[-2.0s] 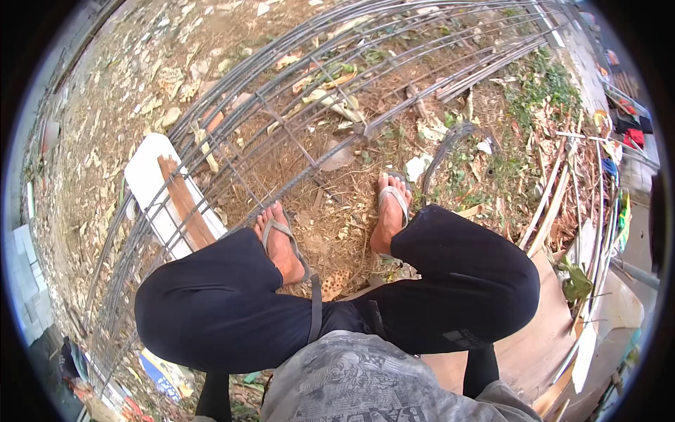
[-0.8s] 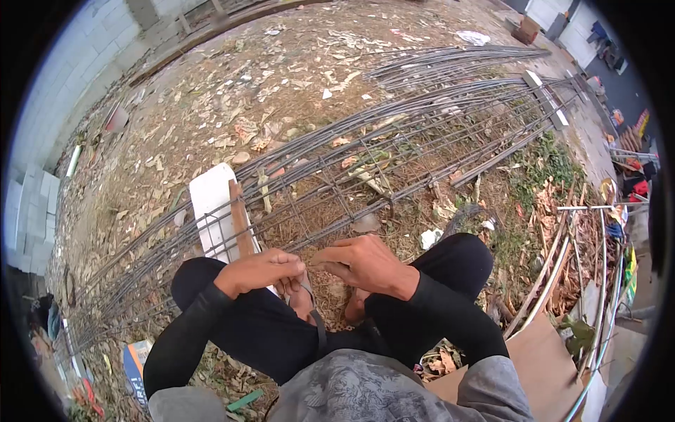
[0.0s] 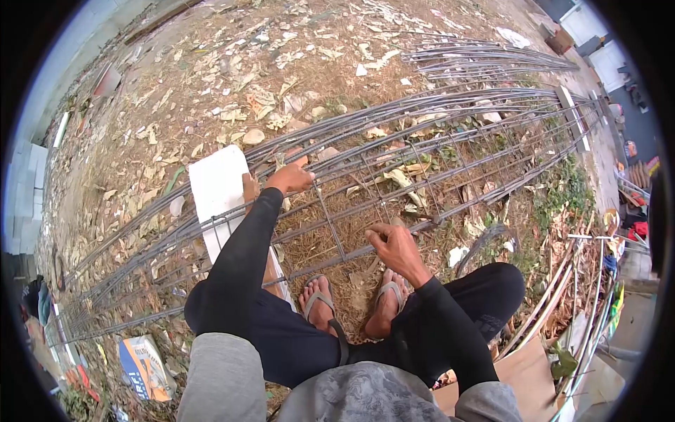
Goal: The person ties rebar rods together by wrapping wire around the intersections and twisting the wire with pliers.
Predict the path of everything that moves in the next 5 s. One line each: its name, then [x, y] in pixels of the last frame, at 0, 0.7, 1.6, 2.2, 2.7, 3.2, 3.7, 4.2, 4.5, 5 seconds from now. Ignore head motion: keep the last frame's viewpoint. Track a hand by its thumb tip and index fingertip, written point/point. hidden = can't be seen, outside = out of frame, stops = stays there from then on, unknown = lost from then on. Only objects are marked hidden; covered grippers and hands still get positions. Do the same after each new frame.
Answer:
metal tying pliers: [421, 216] [421, 216] [432, 221] [404, 193] [326, 191] [344, 206] [382, 237] [478, 210] [465, 227] [424, 213]
thin piece of tie wire: [367, 233] [342, 246] [332, 224] [335, 232] [336, 232] [337, 232] [319, 239] [329, 247] [339, 249] [338, 247]
left hand: [314, 179]/[306, 184] [317, 175]/[309, 185] [336, 219]/[328, 219] [342, 243]/[336, 238] [343, 241]/[339, 235] [343, 241]/[339, 234] [317, 245]/[315, 234] [331, 248]/[324, 242] [340, 252]/[333, 246] [338, 250]/[336, 248]
right hand: [370, 233]/[371, 229] [343, 251]/[347, 249] [442, 217]/[449, 221] [383, 203]/[388, 210] [337, 199]/[340, 199] [340, 222]/[349, 219] [378, 265]/[379, 258] [474, 235]/[469, 225] [468, 236]/[463, 229] [432, 214]/[435, 209]

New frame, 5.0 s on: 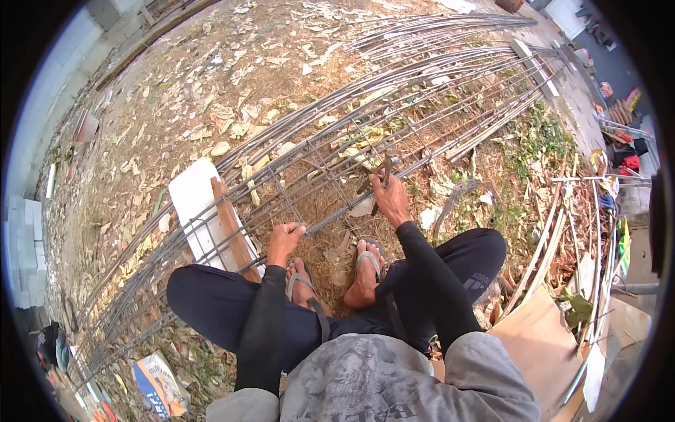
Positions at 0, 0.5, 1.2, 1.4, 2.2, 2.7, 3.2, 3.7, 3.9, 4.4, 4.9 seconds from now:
metal tying pliers: [382, 180] [366, 193] stops
thin piece of tie wire: [303, 226] [352, 213] [288, 200] [255, 138] [266, 162] [266, 162] [267, 160] [270, 161] [270, 162] [268, 166] [267, 169]
left hand: [302, 228]/[301, 228] [325, 227]/[318, 219] [281, 206]/[280, 201] [248, 150]/[247, 151] [265, 167]/[270, 166] stops
right hand: [376, 173]/[381, 170] [390, 214]/[389, 209] [297, 197]/[293, 194] [273, 136]/[275, 135] [268, 160]/[272, 157] [274, 170]/[268, 160] [265, 162]/[274, 161] [269, 152]/[273, 149] [270, 153]/[273, 151] [256, 174]/[258, 173] [266, 183]/[269, 176]

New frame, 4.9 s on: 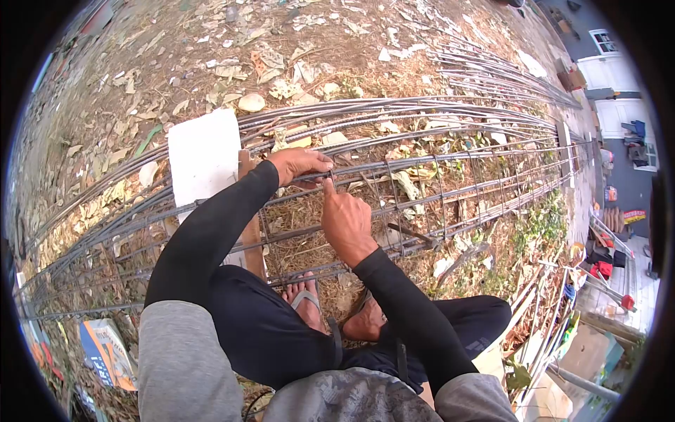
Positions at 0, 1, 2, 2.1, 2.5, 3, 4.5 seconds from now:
metal tying pliers: [412, 236] [412, 236] [412, 236] [412, 236] [412, 236] [412, 236] [448, 154]
thin piece of tie wire: [329, 175] hidden hidden hidden [328, 168] [344, 175] [327, 173]
left hand: [331, 165]/[330, 166] [311, 162]/[309, 169] [337, 148]/[350, 133] [341, 156]/[351, 141] [331, 180]/[326, 169] [328, 173]/[324, 170] [325, 179]/[315, 173]
right hand: [329, 200]/[334, 190] [291, 197]/[301, 181] [331, 165]/[335, 159] [331, 164]/[336, 159] [331, 157]/[335, 163] [366, 183]/[371, 174] [437, 177]/[422, 158]

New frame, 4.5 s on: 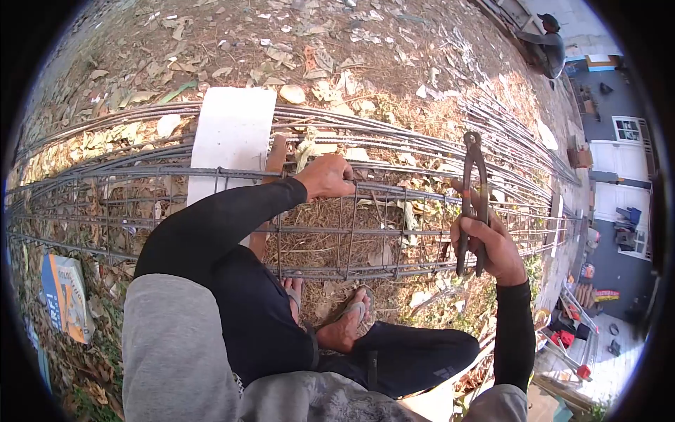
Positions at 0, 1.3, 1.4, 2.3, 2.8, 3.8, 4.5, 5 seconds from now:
metal tying pliers: [474, 198] [377, 166] [378, 168] [377, 171] [376, 163] [376, 164] [380, 163] [406, 166]
right hand: [466, 214]/[453, 195] [405, 169]/[402, 161] [412, 183]/[412, 171] [403, 184]/[416, 177] [406, 161]/[400, 141] [407, 163]/[409, 148] [411, 164]/[401, 146] [422, 176]/[437, 179]

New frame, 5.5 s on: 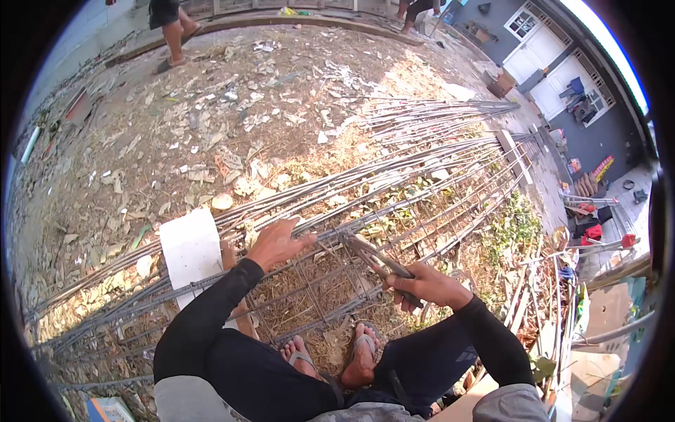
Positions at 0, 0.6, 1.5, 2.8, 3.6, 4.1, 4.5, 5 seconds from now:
metal tying pliers: [381, 265] [372, 314] [442, 260] [402, 268] stops
thin piece of tie wire: [325, 258] [374, 275] [333, 326] [391, 338] [312, 273] [299, 276] [306, 278] [311, 279]
left hand: [315, 242]/[296, 225] [358, 293]/[358, 298] [333, 332]/[334, 321] [387, 345]/[392, 346] [299, 279]/[293, 279] [302, 284]/[302, 283] [305, 283]/[304, 287] [308, 276]/[304, 286]
right hand: [390, 280]/[390, 290] [387, 336]/[379, 316] [440, 259]/[434, 254] [405, 326]/[395, 322] [338, 268]/[334, 269] [299, 276]/[313, 271] [313, 274]/[317, 272] [313, 280]/[314, 283]

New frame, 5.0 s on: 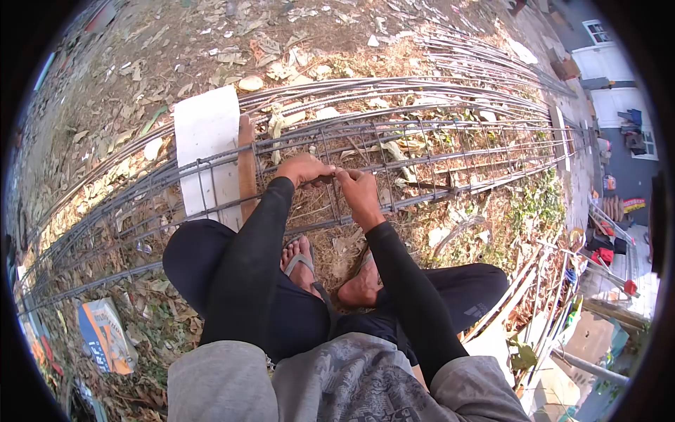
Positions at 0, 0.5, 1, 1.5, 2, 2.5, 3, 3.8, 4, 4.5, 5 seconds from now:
thin piece of tie wire: [336, 172] [335, 176] [341, 171] [331, 180] [329, 179] [321, 185] [321, 166] hidden hidden hidden [330, 172]
left hand: [335, 168]/[327, 178] [335, 168]/[326, 180] [337, 167]/[325, 182] [336, 172]/[322, 181] [336, 173]/[320, 180] [331, 175]/[316, 186] [324, 171]/[311, 177] [325, 181]/[317, 176] [326, 181]/[323, 174] [326, 184]/[325, 176] [329, 183]/[329, 177]
right hand: [339, 172]/[339, 177] [338, 179]/[338, 187] [345, 174]/[354, 175] [327, 206]/[329, 197] [308, 204]/[322, 189] [304, 206]/[315, 191] [332, 168]/[342, 170] [312, 161]/[320, 161] [314, 166]/[324, 167] [323, 174]/[331, 172] [340, 171]/[343, 169]

